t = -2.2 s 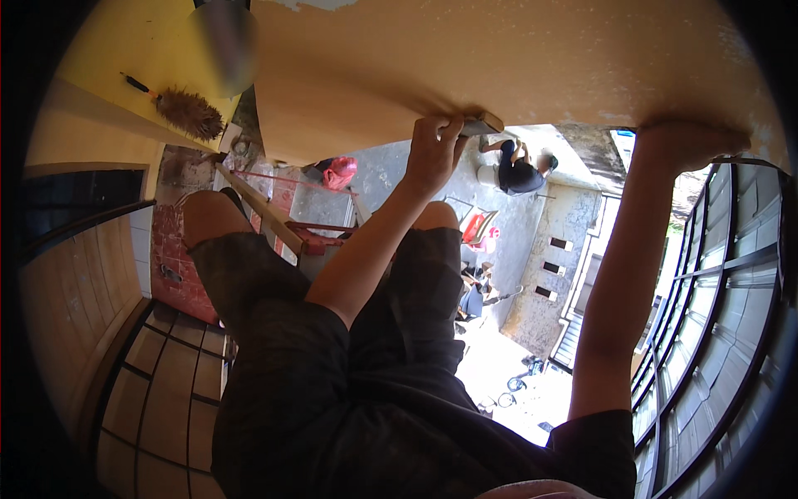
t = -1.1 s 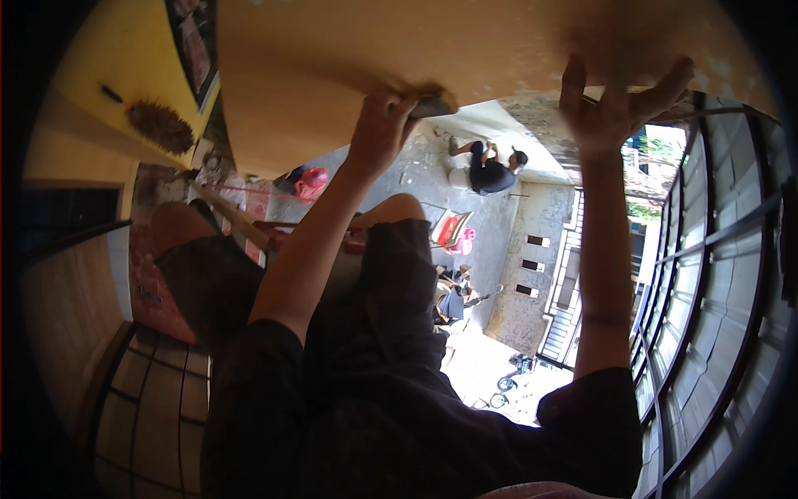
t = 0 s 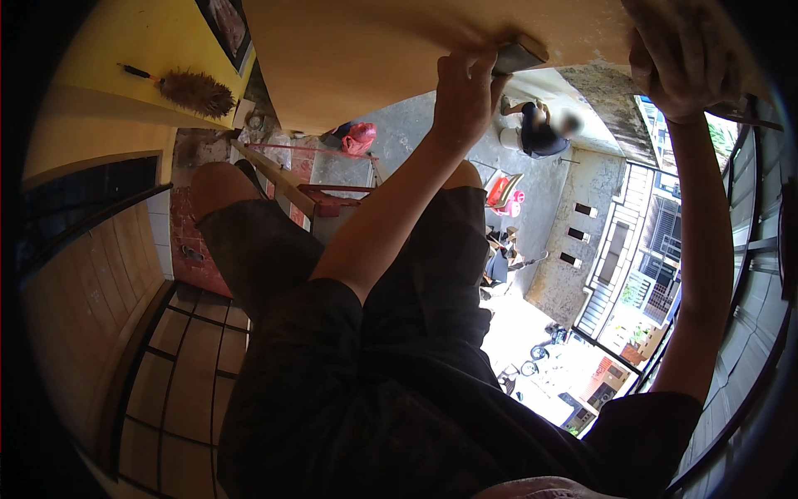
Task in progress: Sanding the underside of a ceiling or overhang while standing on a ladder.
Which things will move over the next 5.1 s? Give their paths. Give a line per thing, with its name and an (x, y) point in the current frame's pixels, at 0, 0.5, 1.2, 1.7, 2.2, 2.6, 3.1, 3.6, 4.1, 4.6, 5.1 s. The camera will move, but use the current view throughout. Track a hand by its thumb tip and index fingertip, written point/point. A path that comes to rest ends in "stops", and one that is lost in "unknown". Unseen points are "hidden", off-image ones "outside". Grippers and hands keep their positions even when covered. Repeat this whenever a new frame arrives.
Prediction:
sandpaper-wrapped sanding block: (515, 56) (468, 69) (484, 69) (501, 61) (483, 66) (518, 64) (505, 60) (518, 64) (474, 73) (526, 58) (491, 68)
left hand: (487, 82)/(478, 56) (472, 87)/(460, 58) (483, 85)/(477, 58) (486, 85)/(480, 55) (482, 85)/(474, 55) (505, 84)/(496, 54) (495, 80)/(492, 53) (491, 83)/(485, 53) (473, 88)/(467, 62) (501, 82)/(495, 53) (486, 85)/(480, 58)
right hand: (624, 42)/outside (614, 25)/outside (621, 37)/outside (621, 46)/outside (624, 50)/outside (628, 37)/outside (629, 42)/outside (621, 48)/outside (624, 34)/outside (630, 45)/outside (624, 37)/outside

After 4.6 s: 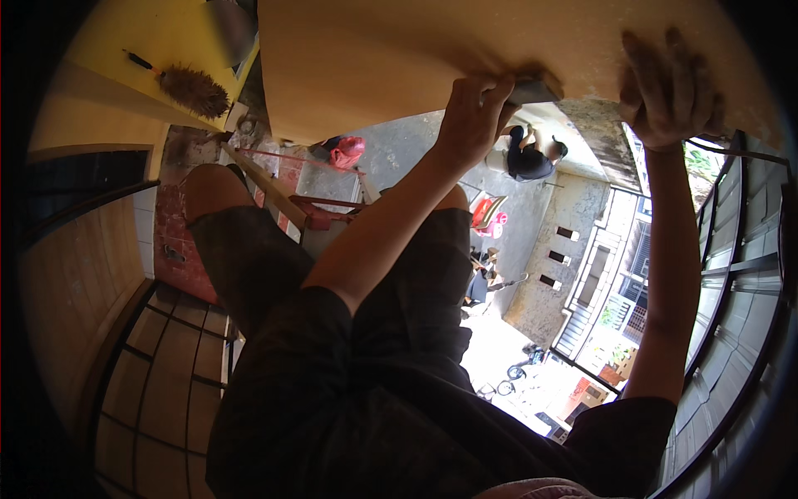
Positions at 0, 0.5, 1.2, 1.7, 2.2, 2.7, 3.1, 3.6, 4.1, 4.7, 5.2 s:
sandpaper-wrapped sanding block: (529, 90) (494, 97) (503, 95) (522, 97) (525, 86) (506, 96) (483, 90) (542, 119) (399, 95) (455, 109) (549, 108)
left hand: (502, 111)/(500, 83) (487, 112)/(485, 86) (493, 113)/(490, 93) (507, 109)/(515, 92) (504, 100)/(517, 74) (492, 114)/(488, 90) (482, 106)/(478, 78) (519, 134)/(527, 97) (395, 114)/(381, 62) (424, 138)/(439, 104) (341, 62)/(308, 24)
right hand: (631, 89)/(623, 38) (626, 80)/(617, 36) (632, 79)/(630, 40) (650, 94)/(648, 53) (649, 97)/(656, 60) (628, 78)/(621, 42) (612, 70)/(613, 38) (622, 75)/(623, 41) (520, 112)/(541, 83) (407, 147)/(461, 115) (492, 114)/(555, 116)

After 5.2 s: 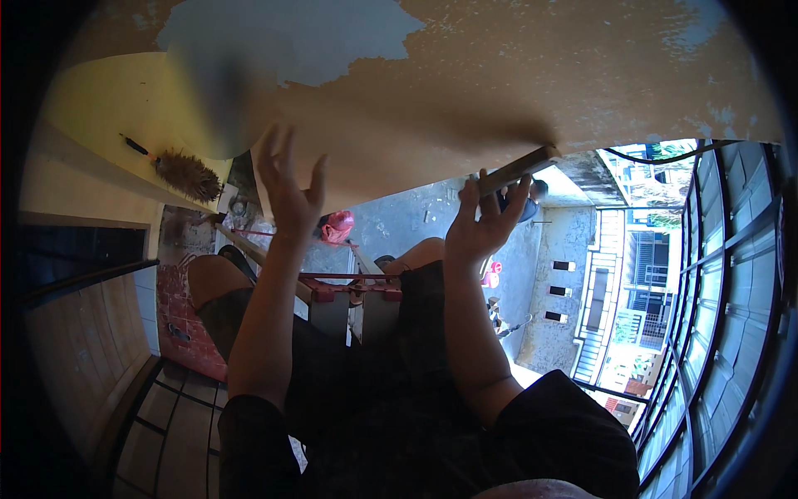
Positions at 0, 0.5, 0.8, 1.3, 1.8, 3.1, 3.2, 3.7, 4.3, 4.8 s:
sandpaper-wrapped sanding block: (512, 171) (502, 164) (527, 154) (533, 156) (502, 164) (495, 161) (553, 137) (584, 145) (527, 161) (600, 148)
left hand: (328, 159)/(296, 127) (309, 154)/(255, 120) (307, 149)/(256, 115) (310, 151)/(258, 117) (306, 152)/(258, 121) stops
right hand: (464, 187)/(519, 178) (466, 171)/(509, 169) (484, 158)/(529, 161) (493, 158)/(543, 164) (480, 162)/(540, 168) (474, 159)/(533, 162) (509, 142)/(573, 149) (543, 144)/(601, 160) (507, 156)/(563, 169) (557, 144)/(614, 160)

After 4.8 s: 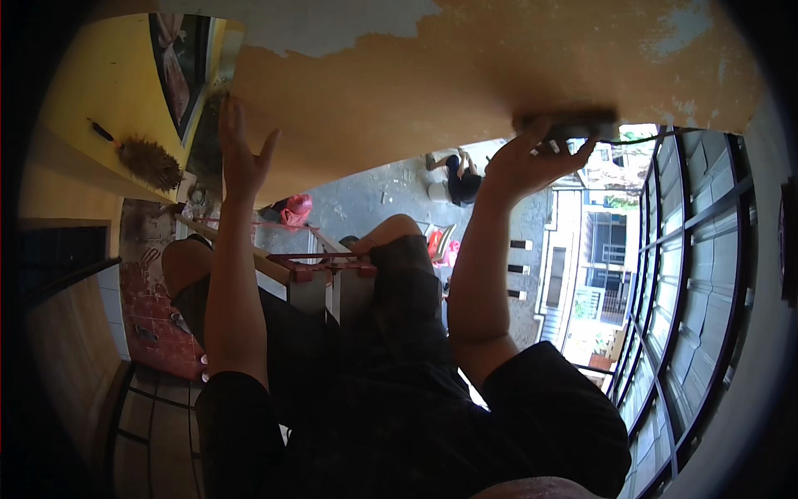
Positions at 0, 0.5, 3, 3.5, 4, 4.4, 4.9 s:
sandpaper-wrapped sanding block: (570, 126) (544, 123) (302, 173) (322, 159) (353, 104) (340, 106) (342, 118)
left hand: (277, 128)/(237, 96) (275, 130)/(236, 98) (297, 141)/(309, 119) (341, 176)/(296, 140) (368, 118)/(334, 89) (351, 119)/(334, 103) (356, 126)/(336, 112)
right hand: (530, 121)/(582, 137) (499, 124)/(550, 134) unknown

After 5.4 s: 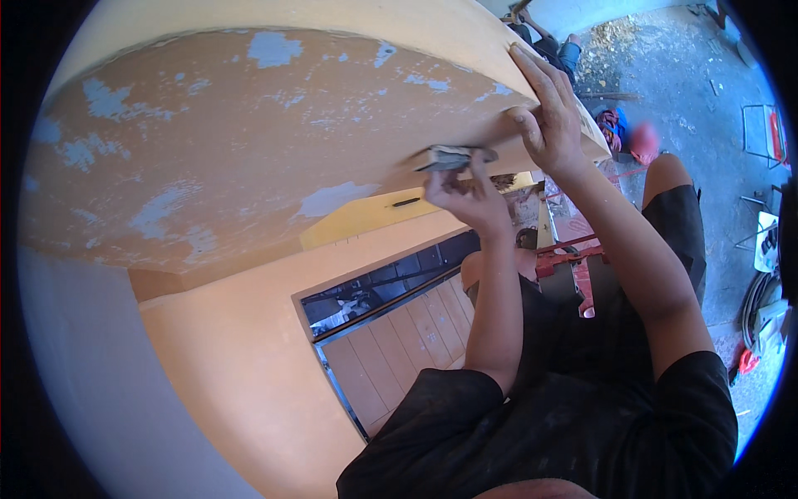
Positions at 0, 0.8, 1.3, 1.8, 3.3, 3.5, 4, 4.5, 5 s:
sandpaper-wrapped sanding block: (451, 158) (469, 155) (452, 150) (474, 154) (422, 145) (456, 162) (427, 157) (451, 158) (451, 159)
left hand: (473, 154)/(439, 166) (484, 151)/(448, 163) (478, 147)/(447, 162) (489, 148)/(458, 159) (457, 143)/(419, 158) (469, 153)/(437, 164) (453, 152)/(421, 168) (473, 155)/(439, 167) (475, 153)/(443, 164)
right hand: (505, 111)/(519, 50) (508, 109)/(521, 53) (512, 108)/(523, 53) (507, 109)/(519, 54) (511, 111)/(520, 53) (511, 115)/(520, 58) (513, 110)/(522, 53) (523, 100)/(528, 53) (528, 98)/(534, 56)

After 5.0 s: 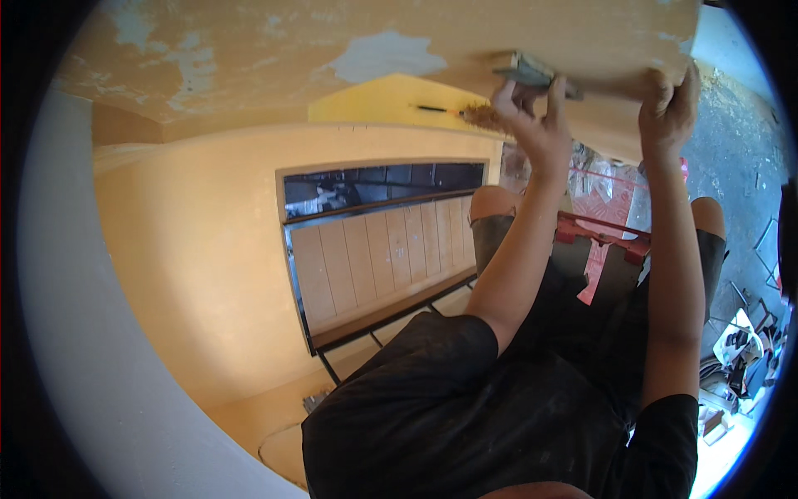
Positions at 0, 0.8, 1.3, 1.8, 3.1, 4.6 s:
sandpaper-wrapped sanding block: (534, 75) (566, 88) (564, 93) (560, 101) (639, 39) (598, 35)
left hand: (563, 82)/(521, 76) (586, 86)/(549, 56) (587, 113)/(545, 94) (575, 114)/(547, 100) (553, 97)/(518, 67) (559, 99)/(522, 68)
right hand: (657, 67)/(676, 38) (679, 67)/(691, 38) (612, 165)/(623, 136) (579, 163)/(588, 125) (610, 71)/(638, 46) (581, 65)/(597, 37)

